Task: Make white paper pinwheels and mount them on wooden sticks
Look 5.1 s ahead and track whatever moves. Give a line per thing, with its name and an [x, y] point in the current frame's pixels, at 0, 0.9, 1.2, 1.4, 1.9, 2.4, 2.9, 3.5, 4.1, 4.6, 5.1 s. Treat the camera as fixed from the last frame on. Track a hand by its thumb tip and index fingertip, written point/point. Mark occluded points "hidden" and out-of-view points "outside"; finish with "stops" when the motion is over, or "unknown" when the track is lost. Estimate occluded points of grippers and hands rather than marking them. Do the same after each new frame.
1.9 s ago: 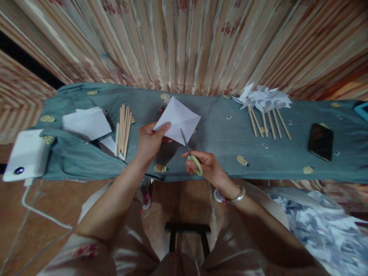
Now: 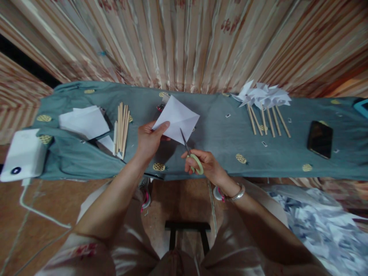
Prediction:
white creased paper square: [177, 120] [189, 137] [192, 139] [194, 131] [190, 131] [174, 119] [171, 116] [174, 118] stops
scissors with pale green handles: [190, 153] [219, 133] [214, 136] [217, 133] [207, 137] [196, 150] [189, 156] stops
left hand: [171, 121]/[169, 124] [184, 136]/[179, 136] [182, 131]/[180, 134] [176, 125]/[183, 123] [195, 141]/[192, 140] [182, 127]/[176, 124] [179, 125]/[173, 123] [181, 126]/[176, 126] [182, 127]/[176, 127] [180, 129]/[176, 130] [180, 131]/[176, 131]
right hand: [184, 159]/[184, 162] [208, 138]/[209, 134] [203, 146]/[205, 138] [204, 140]/[208, 134] [195, 143]/[200, 137] [186, 158]/[188, 150] [181, 163]/[182, 163] stops

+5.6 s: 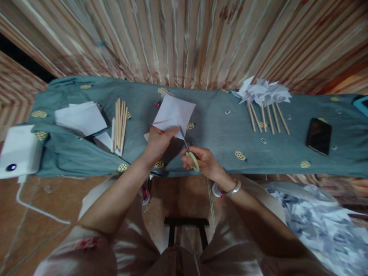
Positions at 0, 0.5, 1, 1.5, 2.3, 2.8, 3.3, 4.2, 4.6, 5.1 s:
white creased paper square: [174, 116] [176, 118] [177, 118] [178, 119] [178, 120] [177, 120] [184, 128] [196, 140] [199, 135] [205, 129]
scissors with pale green handles: [189, 152] [189, 151] [189, 151] [189, 150] [190, 150] [189, 150] [190, 152] [222, 125] [226, 123] [233, 120]
right hand: [179, 160]/[182, 158] [179, 159]/[183, 158] [179, 158]/[183, 157] [179, 158]/[183, 158] [180, 157]/[185, 158] [179, 157]/[183, 158] [182, 160]/[184, 159] [204, 132]/[211, 126] [209, 129]/[217, 125] [216, 123]/[224, 123]

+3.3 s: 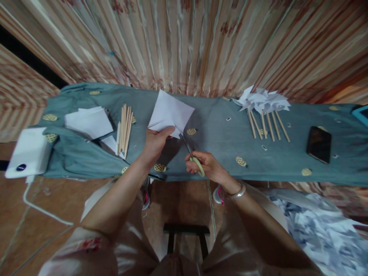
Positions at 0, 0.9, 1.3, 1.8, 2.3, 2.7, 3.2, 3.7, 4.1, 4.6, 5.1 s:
white creased paper square: [187, 133] [198, 146] [201, 140] [207, 135] [203, 129] [186, 127] [168, 118] [172, 120] stops
scissors with pale green handles: [192, 156] [223, 131] [227, 130] [234, 127] [231, 127] [217, 131] [190, 155] stops
right hand: [184, 164]/[186, 164] [206, 138]/[212, 132] [210, 135]/[218, 131] [218, 130]/[225, 129] [215, 128]/[220, 130] [205, 131]/[206, 133] [183, 164]/[184, 163] [183, 161]/[184, 164] [183, 160]/[184, 163] [182, 162]/[184, 163] [181, 164]/[184, 162]

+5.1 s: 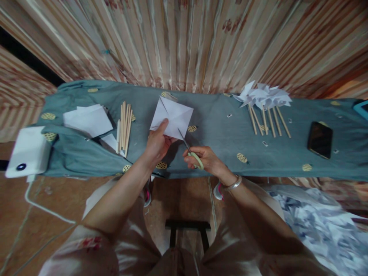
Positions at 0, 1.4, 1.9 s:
left hand: [170, 118]/[168, 117] [174, 122]/[172, 122] [174, 121]/[172, 124]

